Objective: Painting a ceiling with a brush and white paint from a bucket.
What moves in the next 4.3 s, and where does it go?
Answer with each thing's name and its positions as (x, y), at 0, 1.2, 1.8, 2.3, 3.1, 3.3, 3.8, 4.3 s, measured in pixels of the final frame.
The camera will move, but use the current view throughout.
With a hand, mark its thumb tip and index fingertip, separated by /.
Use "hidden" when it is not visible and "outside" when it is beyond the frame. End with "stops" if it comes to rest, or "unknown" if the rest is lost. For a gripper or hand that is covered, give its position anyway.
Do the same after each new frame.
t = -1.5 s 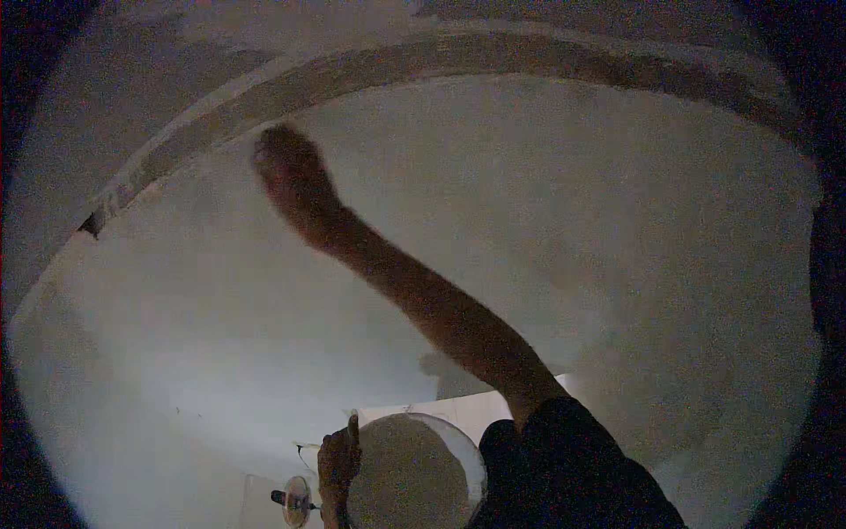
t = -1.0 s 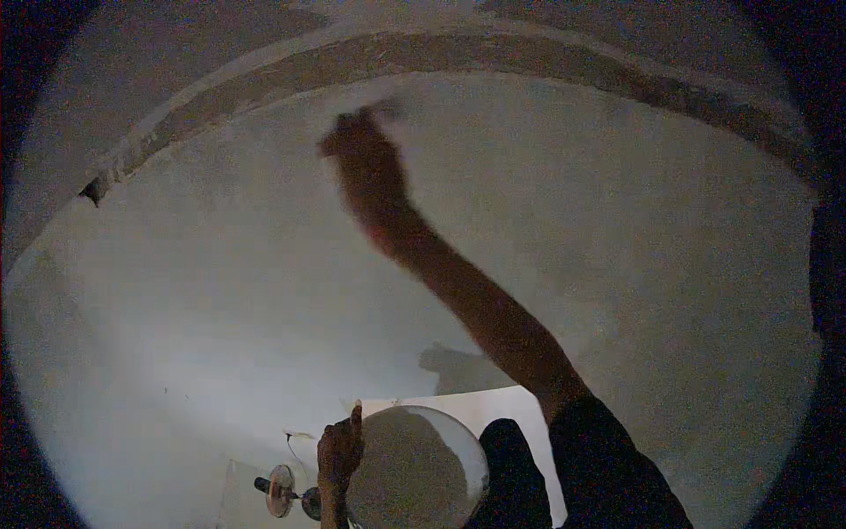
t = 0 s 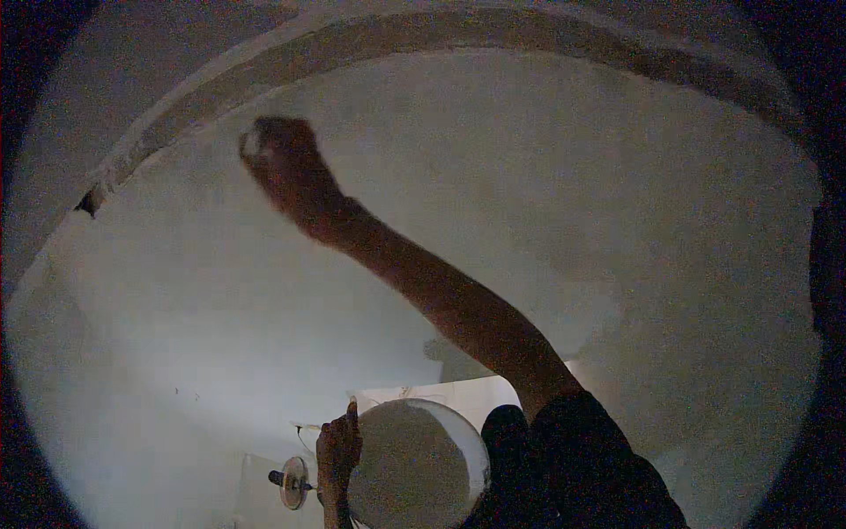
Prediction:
paint-covered flat brush: (254, 143) (492, 105) (467, 373) (430, 450) (431, 457) (431, 457) (422, 461) (428, 448)
round bucket of white paint: (418, 466) (407, 469) (410, 470) (403, 475) (397, 472) stops
left hand: (352, 431)/(347, 403) (352, 430)/(348, 404) (351, 431)/(343, 401) (339, 441)/(332, 409) (338, 436)/(331, 402) stops
right hand: (260, 153)/(264, 140) (481, 120)/(485, 98) (464, 369)/(470, 356) (421, 454)/(431, 442) (420, 456)/(433, 451) (421, 462)/(430, 453) (408, 469)/(420, 456) (423, 449)/(430, 442)

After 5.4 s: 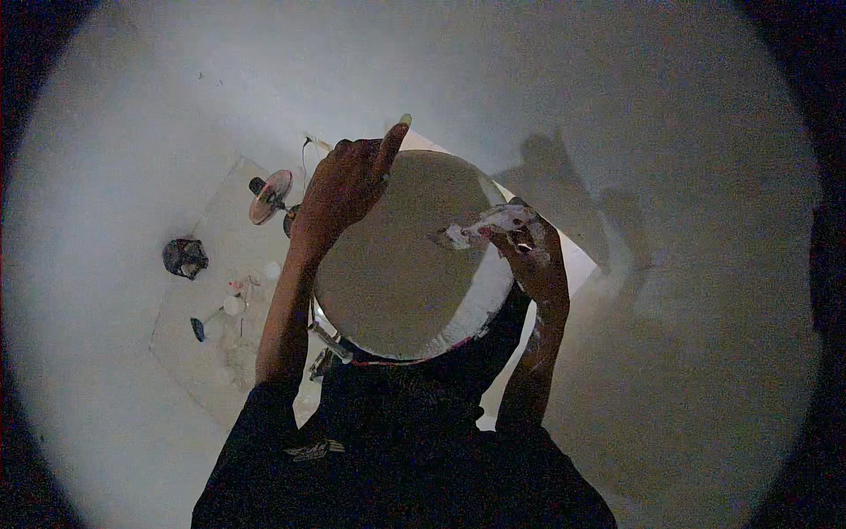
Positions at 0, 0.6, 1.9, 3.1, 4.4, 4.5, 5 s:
paint-covered flat brush: (486, 225) (508, 163) (552, 176) (540, 189) (566, 261) (618, 257) hidden
left hand: (374, 172)/(399, 120) (370, 176)/(406, 126) (370, 176)/(408, 129) (364, 169)/(410, 129) (370, 166)/(392, 130) (369, 164)/(391, 129) (364, 157)/(389, 122)
right hand: (490, 229)/(493, 215) (512, 158)/(514, 151) (585, 181)/(575, 161) (568, 182)/(569, 172) (587, 280)/(580, 260) (631, 273)/(622, 257) unknown

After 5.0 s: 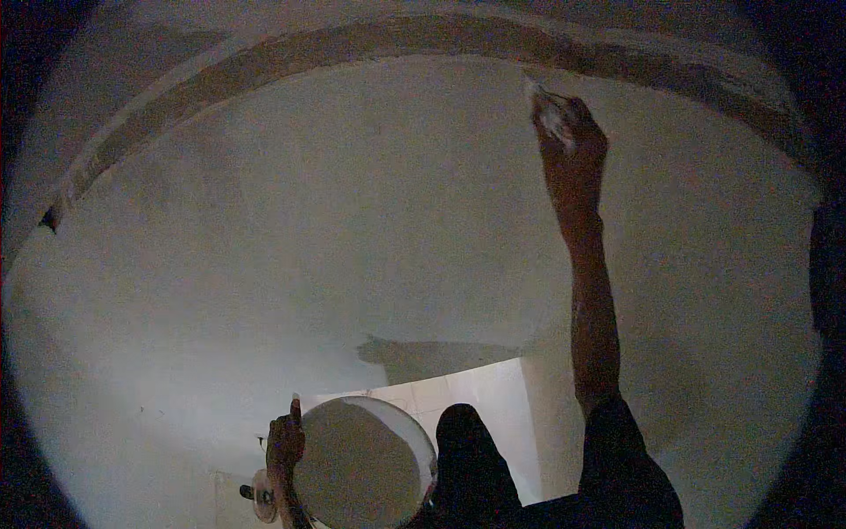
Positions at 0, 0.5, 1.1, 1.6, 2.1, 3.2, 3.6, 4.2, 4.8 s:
paint-covered flat brush: (549, 110) (467, 84) (364, 94) (498, 100) (540, 84) (506, 100) (614, 115) (521, 82) (486, 80)
right hand: (536, 113)/(542, 102) (458, 83)/(466, 77) (365, 106)/(373, 88) (487, 103)/(492, 86) (530, 89)/(543, 82) (504, 105)/(504, 87) (603, 118)/(603, 94) (514, 98)/(516, 81) (471, 88)/(478, 70)

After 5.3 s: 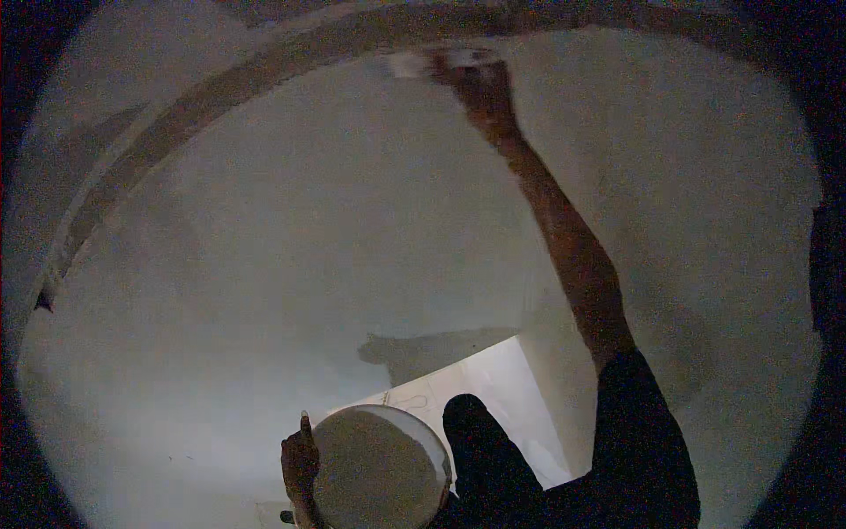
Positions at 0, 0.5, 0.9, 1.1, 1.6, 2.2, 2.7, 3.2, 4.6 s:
paint-covered flat brush: (443, 61) (524, 60) (477, 56) (535, 63) (327, 114) (452, 61) (544, 43) (526, 37) (440, 113)
right hand: (429, 68)/(439, 57) (510, 57)/(518, 49) (478, 68)/(479, 64) (511, 63)/(516, 55) (324, 127)/(323, 114) (463, 61)/(458, 43) (526, 41)/(534, 33) (516, 46)/(518, 25) (447, 117)/(432, 82)

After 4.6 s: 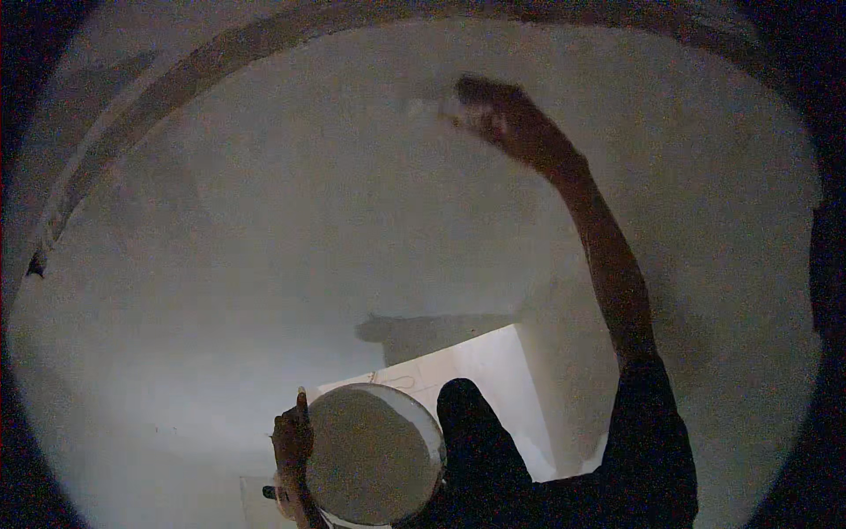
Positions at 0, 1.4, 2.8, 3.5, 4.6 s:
paint-covered flat brush: (456, 112) (422, 376) (393, 433) (412, 396) (405, 335)
right hand: (462, 117)/(451, 81) (432, 375)/(428, 368) (385, 436)/(396, 431) (406, 397)/(411, 387) (412, 329)/(415, 309)

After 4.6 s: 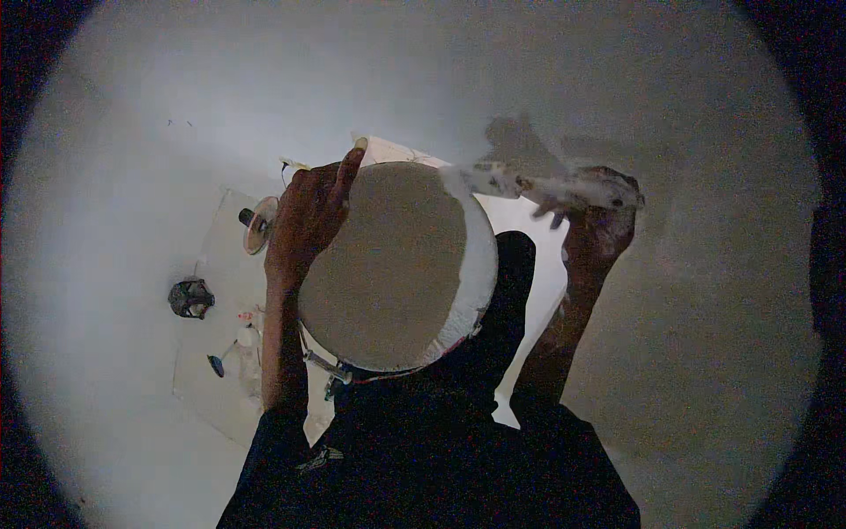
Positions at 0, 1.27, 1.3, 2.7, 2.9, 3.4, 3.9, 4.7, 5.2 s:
paint-covered flat brush: (542, 189) (512, 180) (507, 180) (419, 7) outside hidden hidden hidden hidden
round bucket of white paint: (397, 268) (396, 266) (396, 266) (412, 263) (413, 262) (411, 264) stops
left hand: (331, 194)/(355, 145) (334, 200)/(349, 153) (333, 199)/(346, 152) (353, 189)/(361, 151) stops
right hand: (561, 194)/(574, 172) (572, 194)/(555, 183) (570, 200)/(548, 189) (436, 54)/(442, 17) (441, 37)/outside unknown

